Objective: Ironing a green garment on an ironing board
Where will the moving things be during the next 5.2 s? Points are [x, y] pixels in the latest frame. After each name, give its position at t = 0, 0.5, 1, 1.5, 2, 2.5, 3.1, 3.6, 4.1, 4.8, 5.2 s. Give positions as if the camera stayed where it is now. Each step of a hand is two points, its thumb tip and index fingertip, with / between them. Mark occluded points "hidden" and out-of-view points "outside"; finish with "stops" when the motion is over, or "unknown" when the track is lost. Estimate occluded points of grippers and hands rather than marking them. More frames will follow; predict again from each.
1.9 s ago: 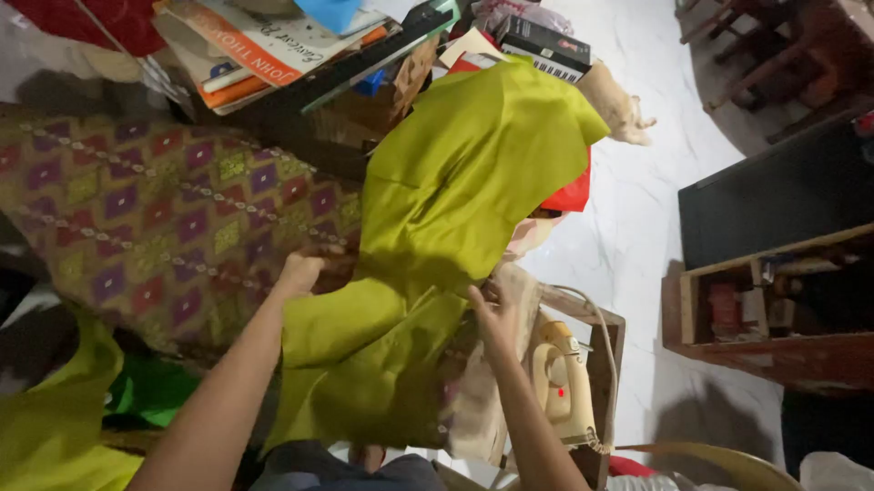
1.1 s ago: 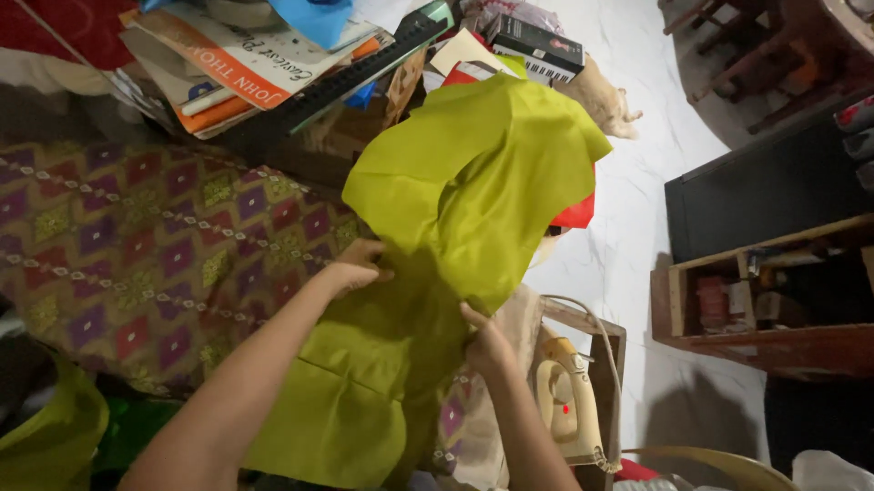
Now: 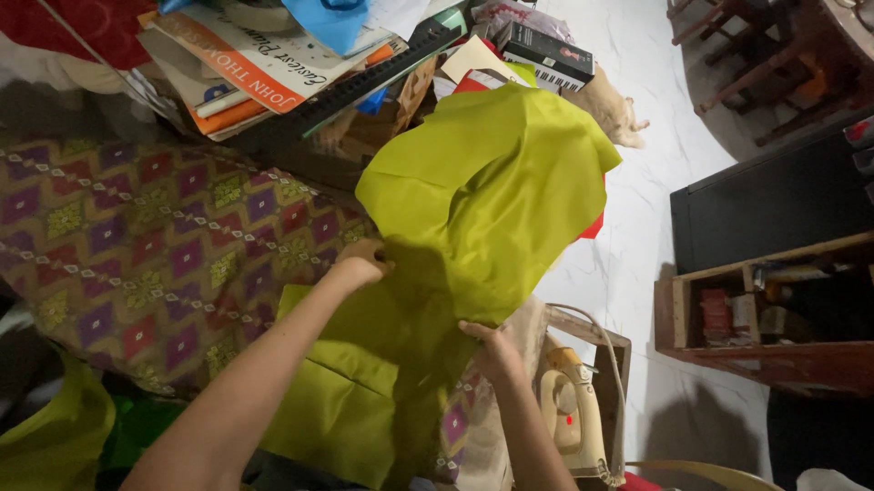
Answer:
lime green garment: [444, 266] [443, 262] [446, 259] [444, 261] [437, 259] [438, 256] [441, 258] [437, 245] [439, 242] [442, 240] [446, 234]
cream clothes iron: [571, 412] [571, 412] [571, 412] [571, 412] [571, 412] [571, 412] [546, 412] [476, 330] [467, 330] [448, 311] [440, 308]
left hand: [398, 271]/[387, 254] [400, 265]/[380, 259] [422, 274]/[402, 240] [417, 280]/[411, 256] [392, 284]/[386, 267] [407, 274]/[383, 271] [408, 271]/[388, 270] [401, 270]/[387, 262] [386, 265]/[378, 261] [323, 304]/[311, 291] [307, 338]/[270, 317]
right hand: [454, 318]/[464, 303] [455, 325]/[471, 309] [457, 321]/[480, 306] [454, 305]/[464, 300] [484, 321]/[511, 308] [570, 370]/[567, 361] [545, 423]/[546, 380] [456, 307]/[478, 296] [449, 318]/[467, 303] [419, 297]/[445, 286] [416, 297]/[440, 284]

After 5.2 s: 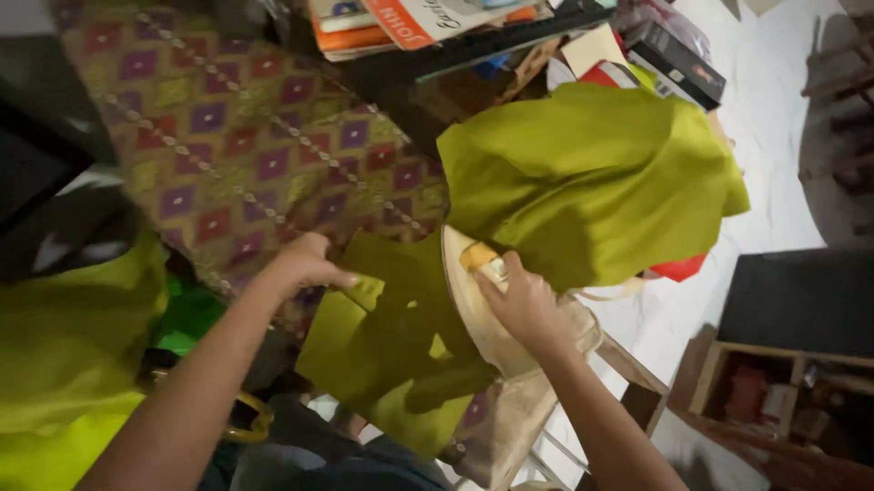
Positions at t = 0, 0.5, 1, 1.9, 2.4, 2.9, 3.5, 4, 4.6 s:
lime green garment: [526, 225] [519, 244] [516, 246] [530, 258] [538, 259] [534, 259] [536, 255] [548, 243] [544, 238]
cream clothes iron: [494, 297] [488, 321] [462, 358] [468, 363] [511, 460] [464, 419] [445, 425] [464, 424] [490, 448]
left hand: [359, 283]/[328, 250] [356, 282]/[330, 258] [345, 272]/[328, 268] [370, 310]/[333, 287] [374, 318]/[349, 317] [373, 308]/[342, 303] [358, 295]/[331, 298] [379, 369]/[396, 368] [428, 400]/[413, 365]
right hand: [476, 279]/[502, 274] [469, 310]/[492, 295] [445, 351]/[463, 333] [449, 359]/[470, 333] [496, 459]/[512, 430] [445, 410]/[468, 394] [429, 419]/[454, 398] [448, 417]/[473, 402] [482, 439]/[500, 421]

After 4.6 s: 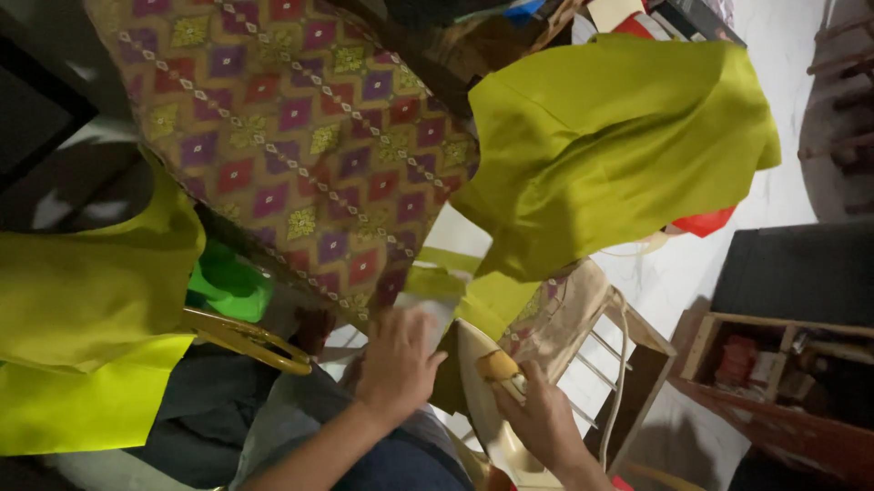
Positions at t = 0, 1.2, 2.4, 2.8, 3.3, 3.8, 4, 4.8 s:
lime green garment: [567, 191] [555, 197] [544, 194] [553, 196] [553, 196] [542, 197] [546, 192] [542, 188]
cream clothes iron: [505, 400] [425, 315] [448, 344] [418, 306] [402, 302] [511, 399] [489, 348] [522, 384]
left hand: [445, 354]/[431, 320] [336, 225]/[335, 210] [348, 237]/[344, 232] [329, 213]/[337, 205] [344, 193]/[338, 191] [366, 206]/[349, 182] [350, 207]/[349, 184] [372, 225]/[345, 197]
right hand: [497, 392]/[514, 375] [401, 304]/[424, 287] [422, 332]/[444, 318] [389, 300]/[412, 275] [370, 291]/[396, 259] [494, 394]/[513, 378] [471, 335]/[488, 323] [513, 369]/[522, 345]

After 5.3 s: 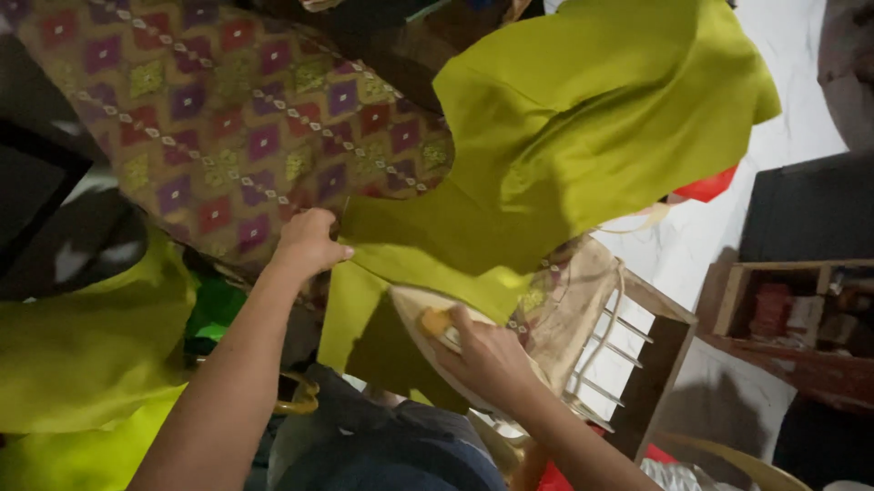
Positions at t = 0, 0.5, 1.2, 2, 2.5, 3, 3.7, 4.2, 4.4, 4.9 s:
lime green garment: [526, 184] [533, 195] [533, 195] [533, 201] [526, 190] [520, 205] [550, 237] [535, 225] [531, 220] [551, 228]
cream clothes iron: [457, 348] [403, 310] [637, 437] [532, 366] [635, 405] [634, 390] [671, 425] stops
left hand: [352, 253]/[333, 230] [333, 213]/[323, 205] [334, 204]/[331, 200] [446, 202]/[424, 167] [462, 190]/[445, 176] [468, 215]/[440, 193] [383, 330]/[357, 326] [395, 242]/[366, 191] [370, 233]/[360, 209] [398, 221]/[398, 198]
right hand: [436, 347]/[452, 321] [365, 302]/[395, 277] [628, 409]/[642, 393] [484, 339]/[506, 328] [633, 369]/[636, 362] [593, 311]/[640, 279] [469, 435]/[460, 386] [598, 208]/[608, 192] [609, 213]/[615, 205] [380, 386]/[406, 326]

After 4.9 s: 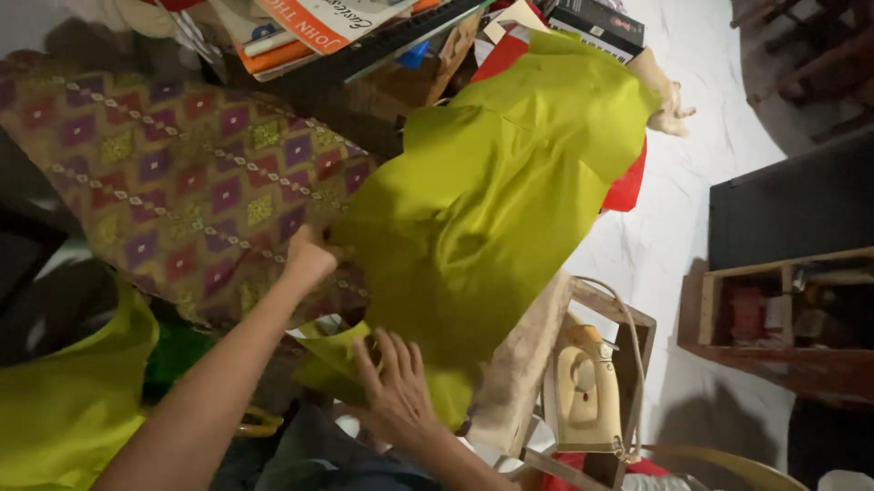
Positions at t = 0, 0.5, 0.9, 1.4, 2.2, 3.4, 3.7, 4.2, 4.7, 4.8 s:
lime green garment: [471, 232] [458, 224] [454, 222] [443, 211] [451, 212] [431, 228] [432, 225] [431, 234] [418, 224] [422, 226]
cream clothes iron: [587, 390] [587, 390] [587, 390] [587, 390] [587, 390] [497, 389] [464, 347] [458, 312] [444, 294] [444, 292]
left hand: [350, 249]/[349, 228] [262, 310]/[257, 290] [320, 271]/[312, 260] [276, 255]/[279, 203] [424, 303]/[430, 260] [428, 302]/[437, 259] [403, 293]/[411, 263] [387, 311]/[385, 300] [300, 279]/[299, 254] [269, 267]/[259, 225]
right hand: [338, 406]/[358, 342] [295, 447]/[300, 410] [390, 344]/[400, 303] [386, 323]/[400, 279] [484, 293]/[495, 284] [530, 388]/[521, 377] [460, 340]/[477, 324] [450, 310]/[469, 291] [426, 271]/[450, 262] [426, 264]/[450, 258]

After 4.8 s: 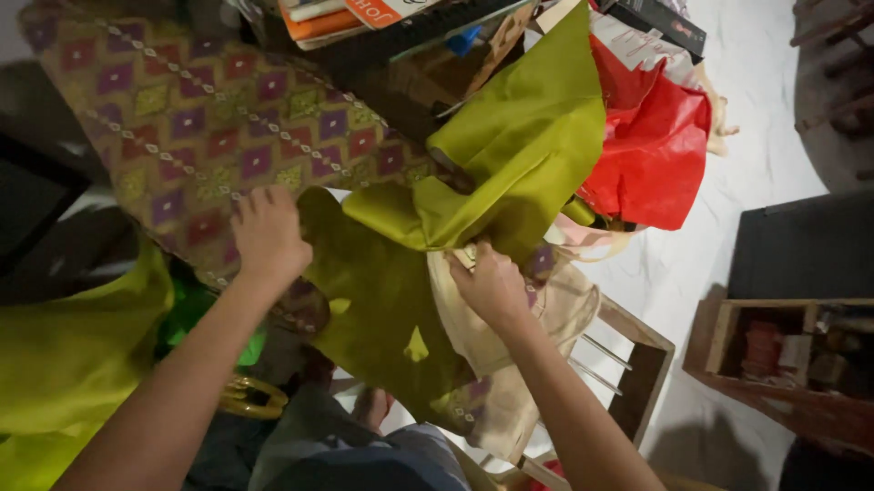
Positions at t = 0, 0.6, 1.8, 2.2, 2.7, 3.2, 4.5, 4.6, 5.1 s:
lime green garment: [451, 225] [447, 223] [434, 201] [440, 229] [445, 223] [441, 211] [446, 219] [447, 220] [441, 201]
cream clothes iron: [475, 306] [462, 295] [421, 265] [484, 319] [480, 319] [452, 291] [494, 344] [483, 334] [439, 271]
left hand: [289, 247]/[284, 203] [299, 234]/[306, 226] [310, 244]/[299, 208] [351, 201]/[337, 170] [380, 218]/[368, 210] [359, 205]/[355, 192] [406, 212]/[394, 220] [396, 216]/[391, 221] [359, 219]/[352, 212]
right hand: [448, 264]/[474, 260] [422, 254]/[457, 259] [388, 244]/[414, 221] [461, 297]/[484, 283] [460, 304]/[478, 283] [427, 257]/[454, 245] [477, 323]/[495, 303] [465, 314]/[486, 300] [412, 246]/[439, 237]

